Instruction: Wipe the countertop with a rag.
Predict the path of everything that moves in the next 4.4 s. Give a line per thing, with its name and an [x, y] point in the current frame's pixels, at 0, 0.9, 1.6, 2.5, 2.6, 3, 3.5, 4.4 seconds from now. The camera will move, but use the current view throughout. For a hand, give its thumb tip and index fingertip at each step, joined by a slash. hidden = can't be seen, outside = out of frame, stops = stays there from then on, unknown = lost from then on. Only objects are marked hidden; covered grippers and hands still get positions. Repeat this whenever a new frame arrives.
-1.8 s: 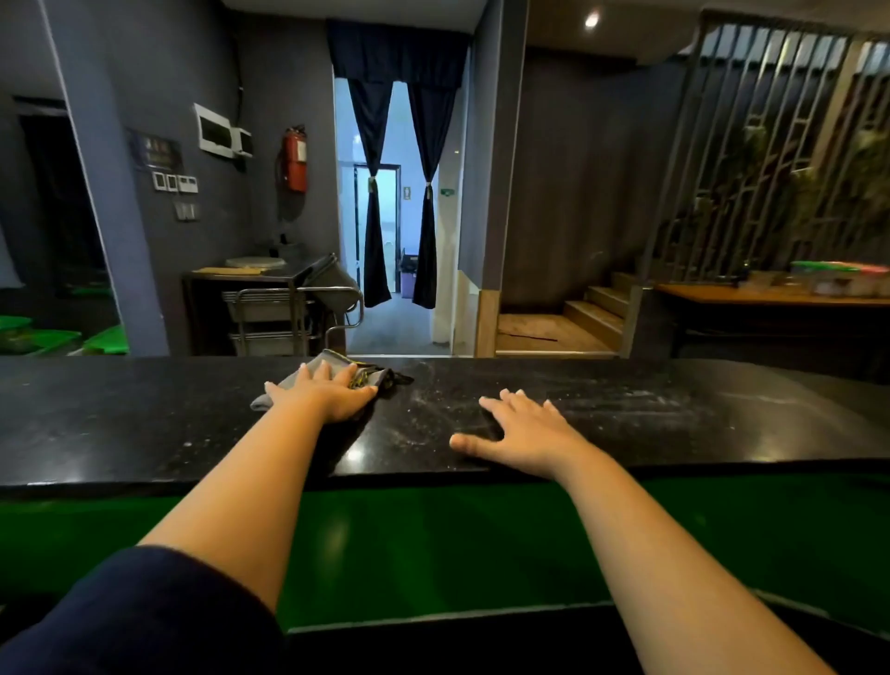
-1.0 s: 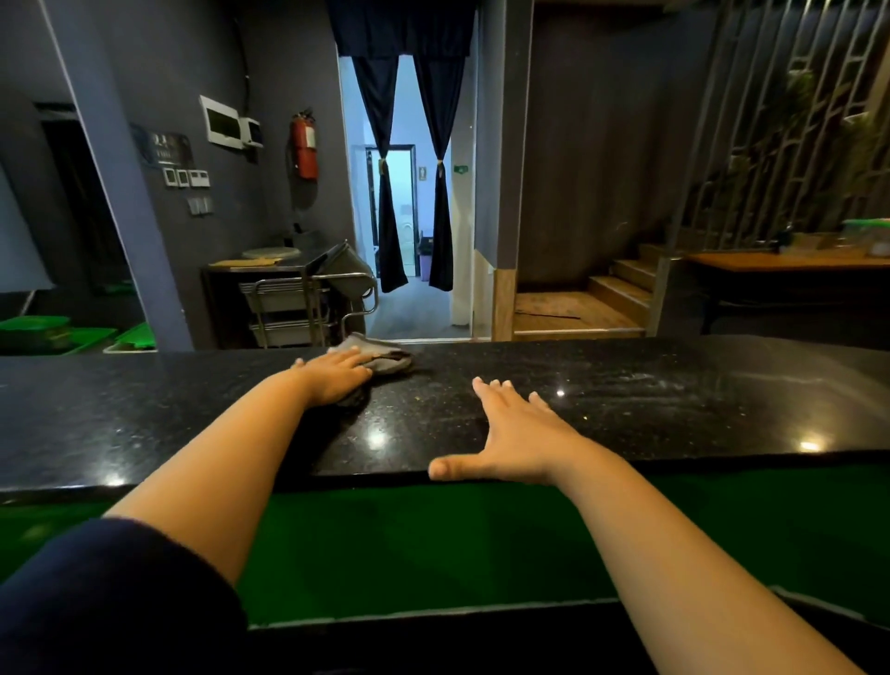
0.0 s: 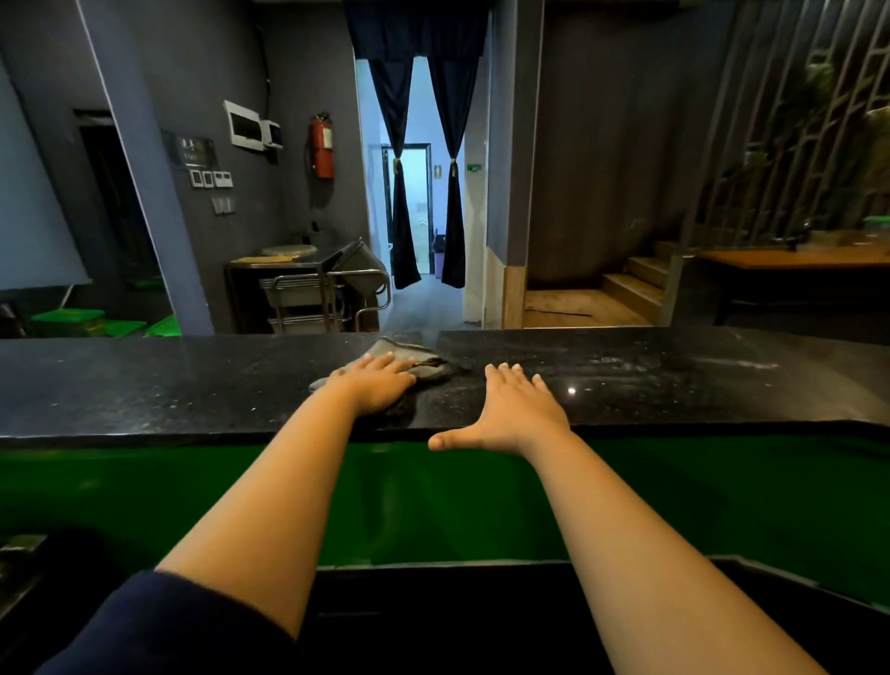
gray rag: [392, 367] [370, 404] [487, 410] [408, 344] [426, 340] [475, 353] [577, 397] [550, 329]
left hand: [408, 376]/[408, 358] [305, 353]/[334, 351] [381, 362]/[372, 368] [406, 376]/[393, 355] [408, 376]/[393, 355] [400, 382]/[400, 364] [507, 353]/[497, 363] [518, 377]/[496, 352]
right hand: [430, 445]/[490, 362] [312, 410]/[313, 385] [460, 407]/[443, 384] [395, 345]/[387, 334] [416, 338]/[410, 331] [456, 356]/[457, 349] [551, 398]/[543, 379] [546, 338]/[549, 342]

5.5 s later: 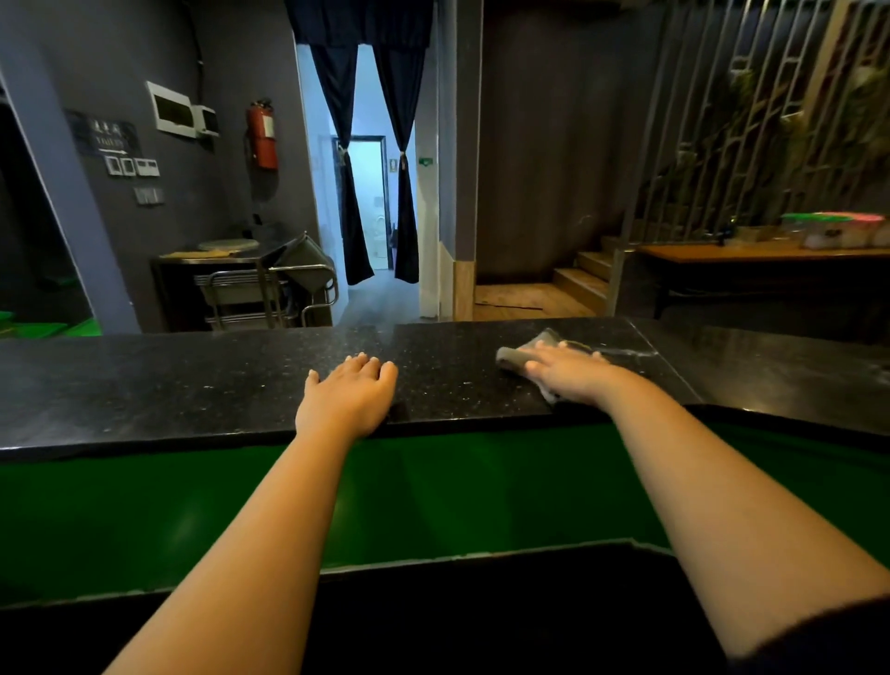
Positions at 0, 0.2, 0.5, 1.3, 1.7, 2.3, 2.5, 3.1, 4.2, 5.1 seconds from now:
gray rag: [540, 362] [490, 368] [529, 398] [544, 363] [498, 329] [577, 341] [534, 323] [640, 332] [560, 348] [662, 361]
left hand: [381, 372]/[378, 364] [388, 371]/[381, 361] [437, 378]/[430, 364] [599, 372]/[578, 337] [548, 337]/[514, 319] [593, 353]/[588, 335] [561, 333]/[541, 317] [641, 346]/[641, 334] [579, 357]/[574, 338] [539, 352]/[529, 332]
right hand: [529, 360]/[520, 346] [475, 375]/[463, 354] [515, 392]/[505, 368] [633, 404]/[664, 349] [645, 428]/[658, 351] [653, 425]/[677, 342] [656, 419]/[684, 349] [657, 423]/[690, 346] [676, 405]/[713, 364] [627, 363]/[617, 351]

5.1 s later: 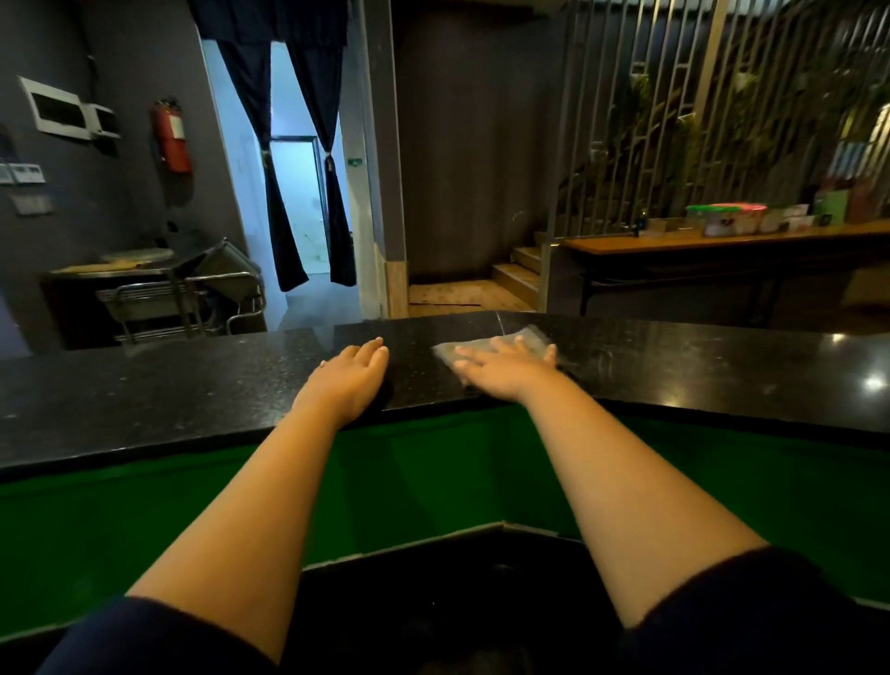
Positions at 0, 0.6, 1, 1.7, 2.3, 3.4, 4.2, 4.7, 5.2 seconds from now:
gray rag: [495, 353] [542, 373] [522, 343] [510, 317] [523, 354] [605, 378] [580, 340] [688, 332] [674, 328]
left hand: [375, 353]/[375, 333] [433, 356]/[422, 341] [468, 354]/[460, 334] [470, 357]/[463, 336] [469, 354]/[460, 339] [523, 354]/[525, 341] [631, 350]/[605, 331] [693, 342]/[685, 334] [718, 348]/[678, 332]
right hand: [459, 358]/[460, 347] [529, 369]/[512, 359] [505, 342]/[494, 333] [514, 324]/[501, 317] [532, 367]/[509, 359] [598, 379]/[575, 368] [733, 438]/[767, 363] [731, 444]/[766, 361] [764, 443]/[798, 364]

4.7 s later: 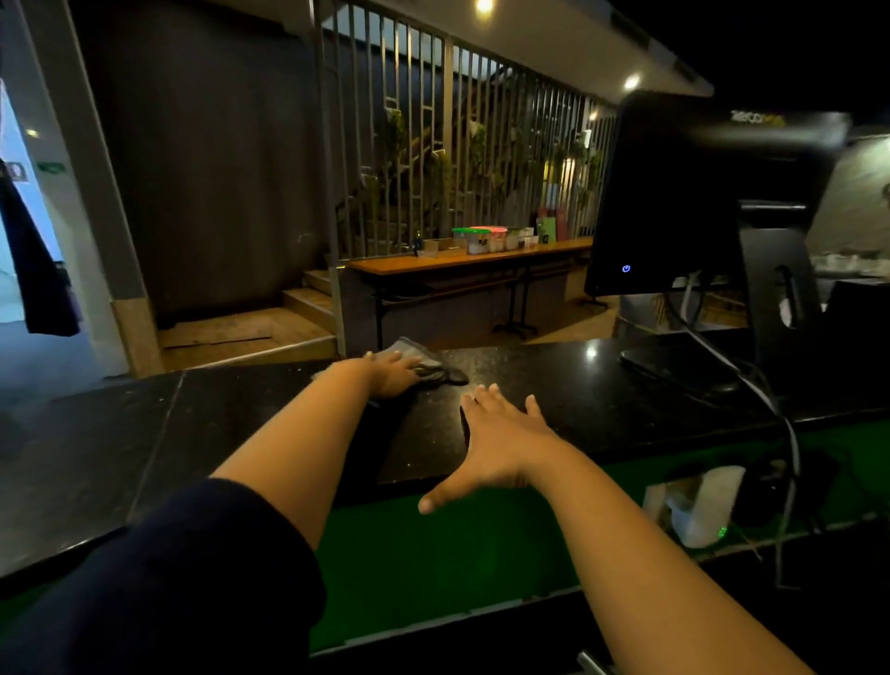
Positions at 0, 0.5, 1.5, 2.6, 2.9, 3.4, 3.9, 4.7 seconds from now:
gray rag: [406, 363] [396, 359] [412, 406] [347, 456] [356, 429] [171, 468] [8, 528] outside
left hand: [409, 375]/[407, 364] [435, 376]/[406, 361] [425, 423]/[435, 401] [269, 415]/[291, 411] [97, 478]/[112, 462] outside outside unknown
right hand: [423, 507]/[463, 389] [453, 496]/[491, 387] [439, 499]/[494, 384] [333, 456]/[301, 443] [309, 427]/[310, 414] [116, 463]/[135, 438] outside outside

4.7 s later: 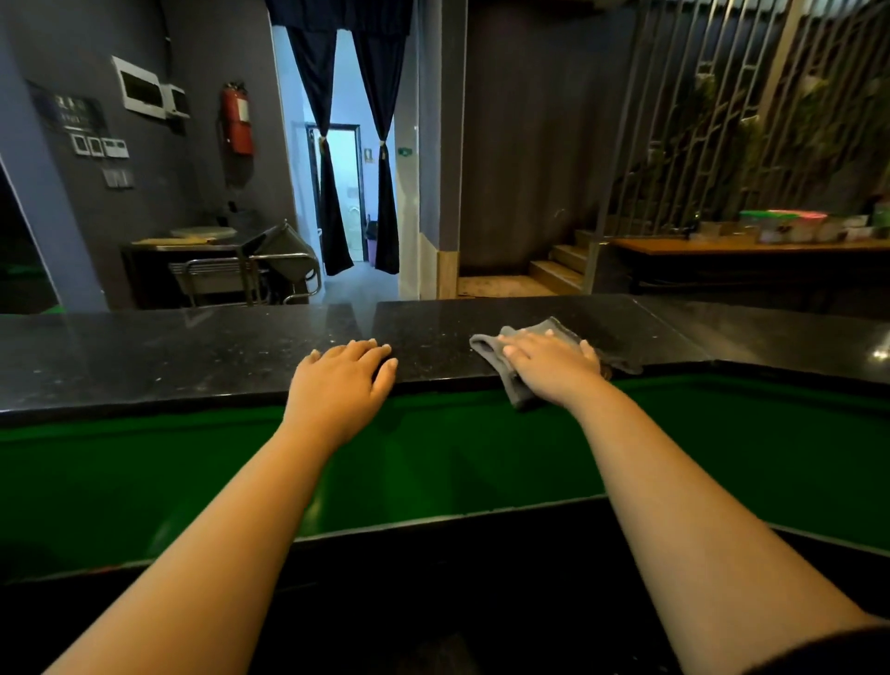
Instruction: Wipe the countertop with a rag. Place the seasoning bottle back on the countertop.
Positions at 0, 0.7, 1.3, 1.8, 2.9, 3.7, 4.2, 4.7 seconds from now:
gray rag: [528, 358] [448, 499] outside outside outside stops
left hand: [390, 360]/[388, 341] [262, 533]/[265, 479] outside outside outside outside outside outside
right hand: [509, 342]/[500, 335] [455, 494]/[415, 461] outside outside outside outside outside outside

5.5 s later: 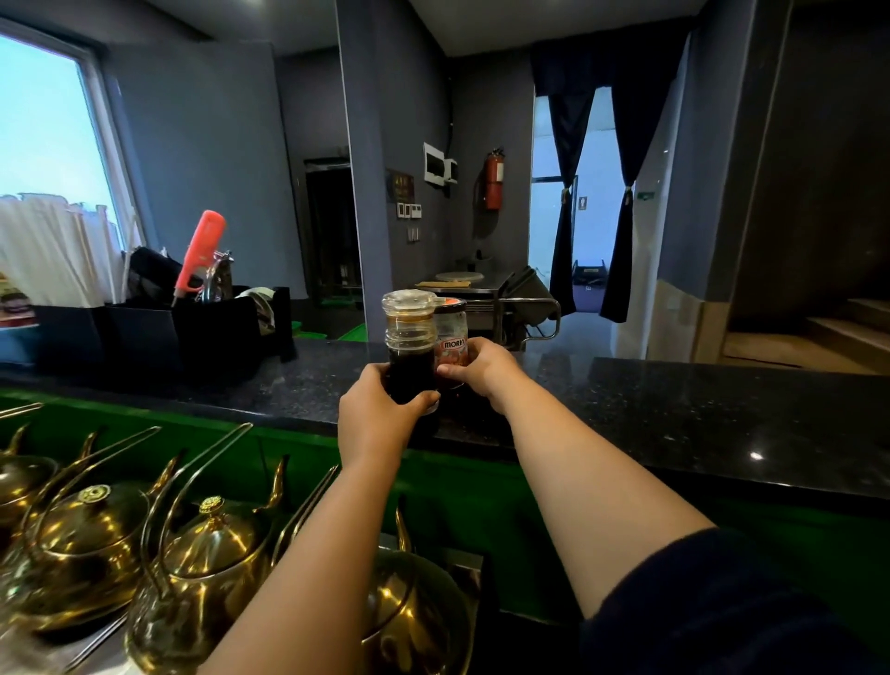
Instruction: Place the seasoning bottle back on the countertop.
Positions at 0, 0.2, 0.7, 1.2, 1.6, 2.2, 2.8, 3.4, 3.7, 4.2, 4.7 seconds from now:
white plastic squeeze bottle: outside outside outside outside outside outside outside [699, 594] [558, 351] [533, 352] [529, 349]
small shaker with red cap: hidden hidden hidden hidden hidden hidden hidden outside [657, 402] [620, 394] [619, 394]
left hand: [436, 391]/[391, 368] [437, 391]/[393, 370] [442, 394]/[388, 371] [678, 671]/[653, 639] outside unknown
right hand: [435, 369]/[454, 350] [433, 368]/[450, 351] [453, 376]/[478, 360] outside/[871, 640] unknown

